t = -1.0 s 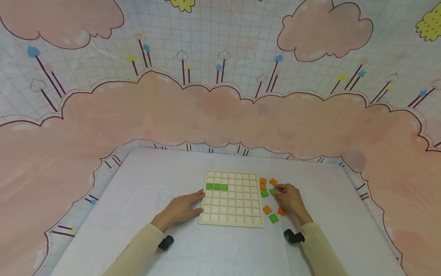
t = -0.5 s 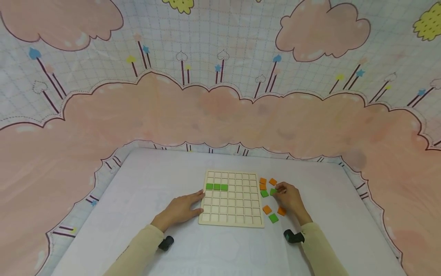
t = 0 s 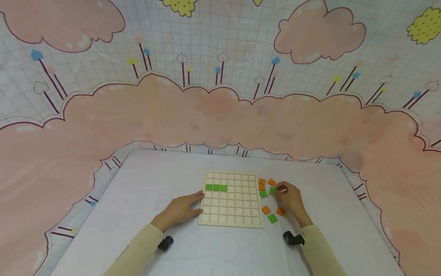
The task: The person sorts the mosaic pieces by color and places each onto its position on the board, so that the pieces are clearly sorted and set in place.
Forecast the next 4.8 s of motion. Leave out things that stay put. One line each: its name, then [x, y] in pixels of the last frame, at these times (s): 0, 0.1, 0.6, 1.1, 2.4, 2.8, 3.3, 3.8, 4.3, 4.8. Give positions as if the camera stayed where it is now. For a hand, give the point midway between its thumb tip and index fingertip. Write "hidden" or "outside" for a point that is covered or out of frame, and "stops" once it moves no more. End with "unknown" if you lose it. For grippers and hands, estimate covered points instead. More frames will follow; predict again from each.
green square tile: [272, 191] [272, 190] [265, 190] [255, 188] [238, 186] [234, 187] [233, 187] stops
right hand: [271, 189] [270, 189] [262, 188] [252, 188] [235, 186] [231, 186] stops

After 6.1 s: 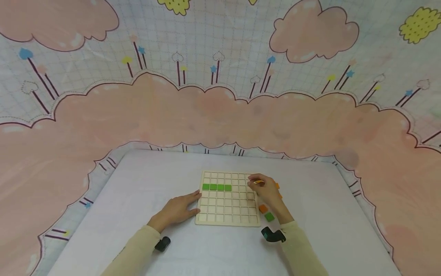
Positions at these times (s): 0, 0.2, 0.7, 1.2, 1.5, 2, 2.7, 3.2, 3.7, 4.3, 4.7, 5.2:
green square tile: [260, 193] [260, 193] [260, 193] [260, 193] [260, 193] [260, 193] [260, 194] [261, 194] [260, 189] [250, 189] [244, 188] [239, 188]
right hand: [244, 181] [249, 181] [257, 185] [258, 188] [258, 190] [257, 192] [256, 195] [259, 193] [256, 187] [247, 187] [240, 187] [236, 186]

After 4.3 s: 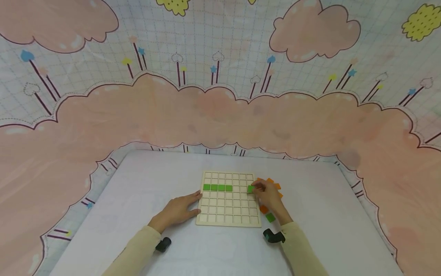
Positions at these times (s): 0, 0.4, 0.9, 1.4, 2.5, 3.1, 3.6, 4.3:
green square tile: [251, 189] [245, 189] [240, 188] [237, 188] stops
right hand: [247, 187] [241, 187] [237, 186] [234, 186] [233, 186] [235, 183] [245, 186] [263, 195]

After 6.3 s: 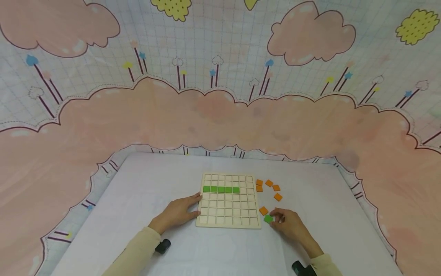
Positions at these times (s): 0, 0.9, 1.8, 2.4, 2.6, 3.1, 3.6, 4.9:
green square tile: [269, 219] [269, 216] [266, 200] [260, 196] [257, 193] [250, 190] [246, 190] [243, 190]
right hand: [266, 220] [269, 216] [265, 199] [258, 194] [254, 192] [248, 189] [243, 187] [240, 188]

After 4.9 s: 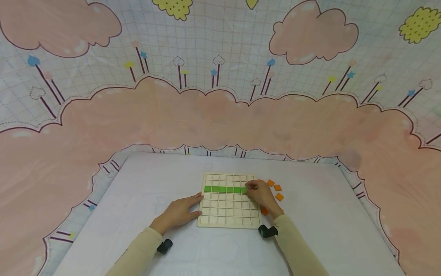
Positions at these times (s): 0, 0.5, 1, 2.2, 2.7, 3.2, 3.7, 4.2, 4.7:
orange square tile: [278, 213] [278, 213] [278, 213] [278, 213] [279, 212] [279, 212] [281, 212] [279, 210] [274, 204]
right hand: [241, 188] [244, 181] [251, 182] [272, 204] [277, 214] [277, 213] [279, 213] [278, 209] [271, 204]

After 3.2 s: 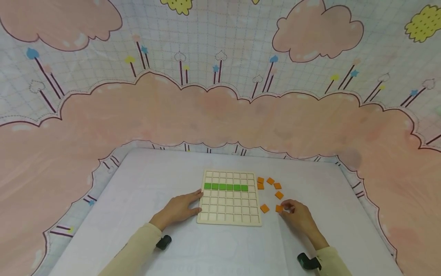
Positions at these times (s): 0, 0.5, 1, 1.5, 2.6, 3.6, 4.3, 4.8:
orange square tile: [279, 209] [281, 208] [279, 206] [274, 201] [249, 196] [228, 194] [219, 192] [212, 192]
right hand: [277, 210] [278, 210] [277, 206] [271, 200] [245, 194] [224, 192] [215, 190] [208, 189]

